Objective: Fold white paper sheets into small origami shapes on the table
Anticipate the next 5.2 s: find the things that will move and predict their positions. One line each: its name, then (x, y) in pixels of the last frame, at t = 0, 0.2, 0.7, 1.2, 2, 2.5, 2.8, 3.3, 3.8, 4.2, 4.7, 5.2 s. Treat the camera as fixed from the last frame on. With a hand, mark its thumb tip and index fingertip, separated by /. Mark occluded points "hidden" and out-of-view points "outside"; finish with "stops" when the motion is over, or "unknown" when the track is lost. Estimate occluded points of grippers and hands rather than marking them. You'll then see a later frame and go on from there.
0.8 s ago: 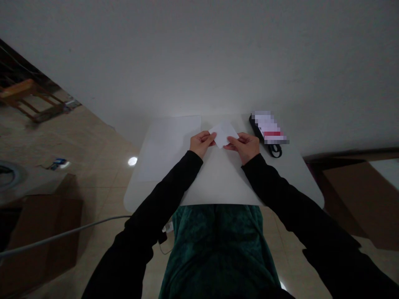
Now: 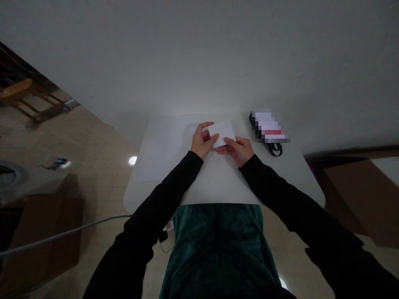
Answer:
small folded white paper: (222, 134) (218, 132) (219, 137) (221, 137) (224, 138) (223, 136) (225, 134) (226, 134) (221, 141) stops
left hand: (220, 135)/(213, 124) (214, 131)/(209, 125) (219, 142)/(220, 130) (220, 142)/(223, 134) (218, 135)/(221, 136) (218, 130)/(215, 133) (218, 132)/(216, 130) (217, 131)/(215, 127) (224, 137)/(221, 135) (223, 136)/(219, 134) (221, 136)/(217, 135) (223, 138)/(218, 137)
right hand: (224, 137)/(222, 141) (228, 134)/(226, 125) (226, 145)/(225, 138) (226, 145)/(226, 133) (230, 134)/(232, 134) (229, 133)/(232, 135) (233, 131)/(237, 134) (234, 130)/(239, 132) (226, 137)/(232, 138) (227, 136)/(230, 130) (224, 138)/(227, 141) (222, 141)/(224, 140)

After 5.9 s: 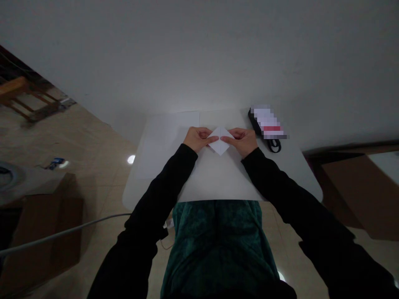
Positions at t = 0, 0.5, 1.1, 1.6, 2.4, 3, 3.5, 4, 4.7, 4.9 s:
small folded white paper: (220, 140) (221, 140) (224, 137) (224, 137) (227, 134) (217, 133) (217, 133) (216, 128) stops
left hand: (220, 138)/(216, 137) (218, 140)/(216, 140) (219, 136)/(216, 135) (216, 132)/(213, 134) (228, 137)/(222, 134) (211, 127)/(208, 124) (213, 131)/(213, 128) (216, 134)/(216, 132) (218, 131)/(212, 135) (218, 130)/(205, 134)
right hand: (221, 138)/(224, 134) (220, 140)/(222, 138) (223, 136)/(224, 132) (224, 134)/(225, 132) (225, 136)/(227, 138) (218, 141)/(217, 126) (220, 143)/(219, 135) (223, 136)/(222, 132) (226, 130)/(228, 131) (225, 130)/(228, 131)

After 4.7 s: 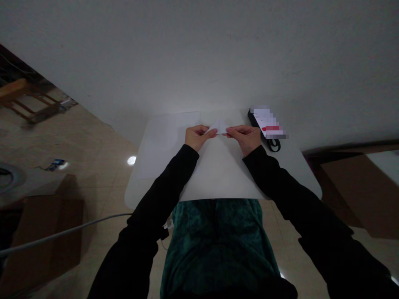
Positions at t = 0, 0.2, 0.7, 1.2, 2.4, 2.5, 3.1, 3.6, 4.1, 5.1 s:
small folded white paper: (218, 128) (218, 128) (215, 130) (215, 131) (220, 132) (220, 132) (222, 134) (224, 130) (227, 127) (227, 126)
left hand: (218, 131)/(213, 134) (219, 130)/(206, 134) (218, 132)/(210, 128) (218, 133)/(210, 129) (222, 139)/(213, 133) (221, 139)/(214, 131) (220, 144)/(216, 129) (217, 137)/(215, 123) (216, 129)/(211, 126) (214, 125)/(213, 119)
right hand: (226, 129)/(228, 130) (226, 129)/(228, 131) (222, 135)/(226, 130) (223, 132)/(224, 138) (220, 136)/(229, 149) (220, 135)/(230, 148) (220, 134)/(226, 148) (226, 129)/(231, 144) (229, 125)/(233, 141) (231, 125)/(229, 141)

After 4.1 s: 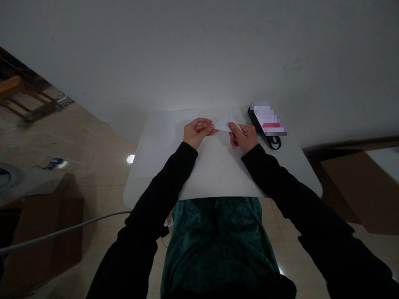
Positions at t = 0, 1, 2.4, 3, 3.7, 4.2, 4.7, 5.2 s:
small folded white paper: (226, 125) (226, 124) (219, 129) (224, 125) (230, 122) (219, 132) (213, 137) (213, 140)
left hand: (215, 127)/(211, 123) (213, 122)/(213, 116) (213, 121)/(213, 137) (217, 132)/(216, 135) (219, 128)/(215, 132) (219, 128)/(216, 132) (208, 121)/(217, 130) (214, 120)/(210, 124)
right hand: (228, 123)/(232, 139) (231, 123)/(229, 139) (223, 131)/(222, 141) (227, 127)/(225, 137) (231, 123)/(228, 133) (222, 131)/(222, 142) (216, 139)/(218, 150) (215, 141)/(219, 151)

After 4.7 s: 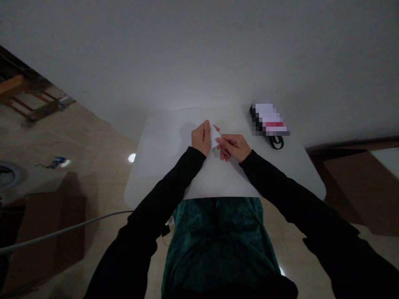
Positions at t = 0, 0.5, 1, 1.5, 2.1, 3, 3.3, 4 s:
small folded white paper: (214, 137) (214, 140) (216, 140) (218, 140) (225, 126) (219, 131) (218, 134) (219, 134)
left hand: (209, 121)/(218, 130) (215, 119)/(211, 123) (214, 118)/(211, 125) (214, 119)/(214, 125) (225, 126)/(222, 139) (215, 120)/(229, 128) (218, 123)/(220, 128) (220, 125)/(221, 129)
right hand: (217, 139)/(219, 149) (216, 141)/(221, 150) (219, 138)/(224, 149) (222, 136)/(227, 148) (230, 126)/(230, 139) (220, 134)/(225, 128) (219, 136)/(223, 130) (219, 136)/(220, 131)

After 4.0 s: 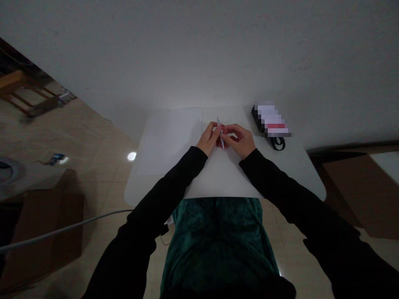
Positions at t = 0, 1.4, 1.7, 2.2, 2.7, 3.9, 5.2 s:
small folded white paper: (221, 134) (224, 133) (223, 132) (224, 132) (223, 128) (231, 127) (227, 134)
left hand: (222, 125)/(222, 129) (219, 131)/(226, 122) (218, 129)/(218, 120) (219, 124)/(224, 127) (226, 135)/(222, 126) (229, 135)/(222, 126) (227, 135)/(228, 131)
right hand: (221, 136)/(222, 131) (228, 131)/(230, 127) (227, 131)/(229, 129) (227, 133)/(229, 130) (227, 131)/(229, 129) (233, 125)/(237, 125) (226, 133)/(230, 135)

